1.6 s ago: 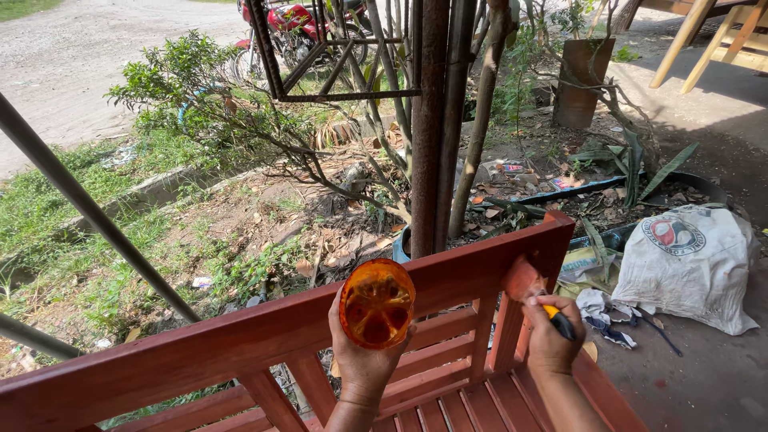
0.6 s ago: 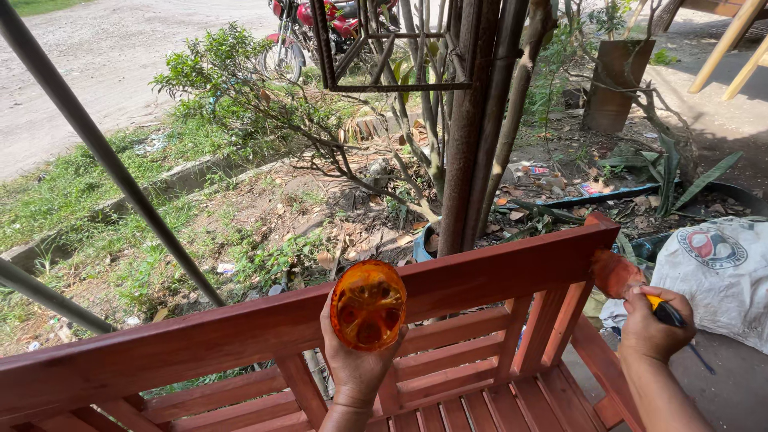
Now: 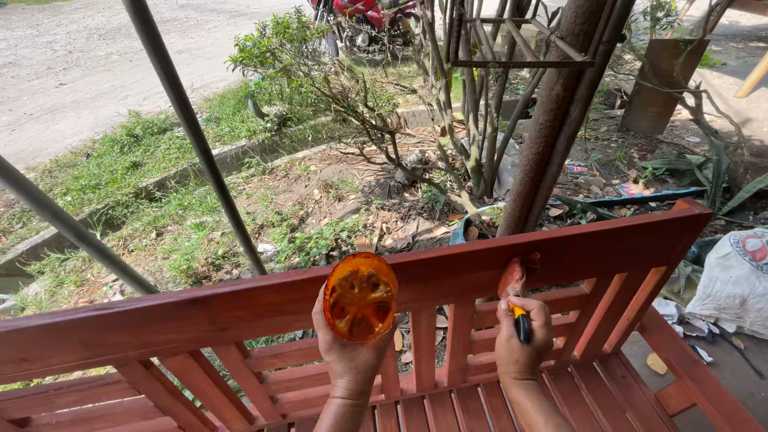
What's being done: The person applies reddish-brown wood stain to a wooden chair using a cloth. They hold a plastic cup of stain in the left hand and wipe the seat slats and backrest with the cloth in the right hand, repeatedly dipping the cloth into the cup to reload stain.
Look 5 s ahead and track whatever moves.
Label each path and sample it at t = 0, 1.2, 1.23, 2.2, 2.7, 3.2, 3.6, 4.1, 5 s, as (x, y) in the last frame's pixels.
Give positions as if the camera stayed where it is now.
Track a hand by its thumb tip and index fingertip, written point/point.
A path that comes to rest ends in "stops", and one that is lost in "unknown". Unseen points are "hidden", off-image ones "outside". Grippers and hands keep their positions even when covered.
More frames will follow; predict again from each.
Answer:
orange-stained plastic cup: (360, 298) (188, 329) (195, 327) (379, 268) (403, 301) (396, 336) (365, 348) (345, 337) (175, 379)
paintbrush with yellow and black handle: (516, 302) (290, 341) (300, 341) (589, 286) (559, 281) (418, 363) (385, 363) (402, 310) (258, 355)
left hand: (394, 315)/(332, 284) (233, 341)/(158, 320) (241, 340)/(166, 318) (417, 286)/(351, 258) (428, 316)/(369, 280) (422, 366)/(363, 307) (390, 375)/(334, 316) (367, 369)/(316, 313) (214, 394)/(140, 374)
right hand: (505, 303)/(513, 303) (290, 352)/(291, 348) (302, 351)/(302, 346) (589, 292)/(594, 287) (559, 281)/(563, 279) (428, 380)/(424, 378) (402, 377)/(384, 376) (407, 322)/(402, 315) (267, 371)/(256, 366)

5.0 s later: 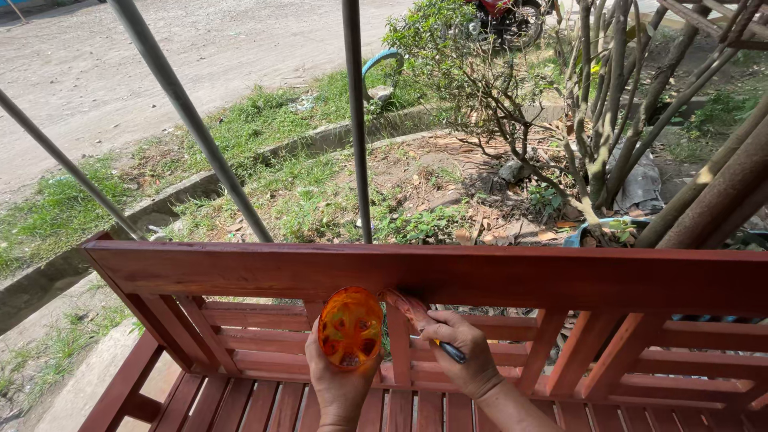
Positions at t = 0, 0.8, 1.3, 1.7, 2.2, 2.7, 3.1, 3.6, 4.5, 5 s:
orange-stained plastic cup: (350, 329) (534, 313) (641, 301) (664, 300) (719, 302) (738, 303) (755, 305) (753, 309) outside outside
paintbrush with yellow and black handle: (426, 325) (699, 337) outside outside outside outside outside outside outside outside
left hand: (382, 351)/(324, 318) (561, 342)/(506, 291) (672, 325)/(614, 276) (699, 326)/(634, 277) (746, 330)/(686, 273) (766, 331)/(703, 272) outside/(719, 273) outside/(717, 276) outside/(753, 278) outside/(751, 277)
right hand: (433, 342)/(425, 335) (692, 346)/(700, 341) outside outside outside outside outside outside outside outside

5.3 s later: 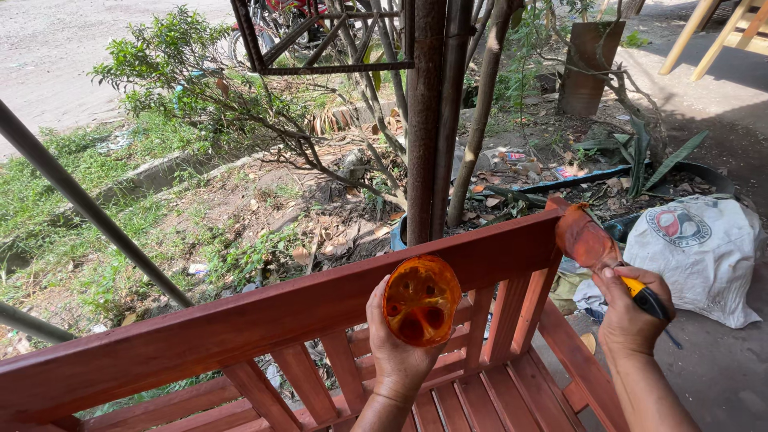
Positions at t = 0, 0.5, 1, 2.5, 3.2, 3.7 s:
orange-stained plastic cup: (421, 301) (422, 302) (423, 294) (467, 320) (458, 297) (398, 311)
paintbrush with yellow and black handle: (613, 264) (583, 304) (595, 275) (560, 340) (632, 235) (553, 290)
left hand: (453, 324)/(390, 279) (454, 322)/(390, 279) (453, 314)/(393, 274) (490, 347)/(437, 287) (483, 319)/(427, 266) (427, 336)/(368, 287)
right hand: (608, 271)/(619, 271) (573, 308)/(584, 306) (589, 273)/(597, 271) (569, 332)/(573, 333) (637, 232)/(645, 229) (543, 292)/(552, 290)

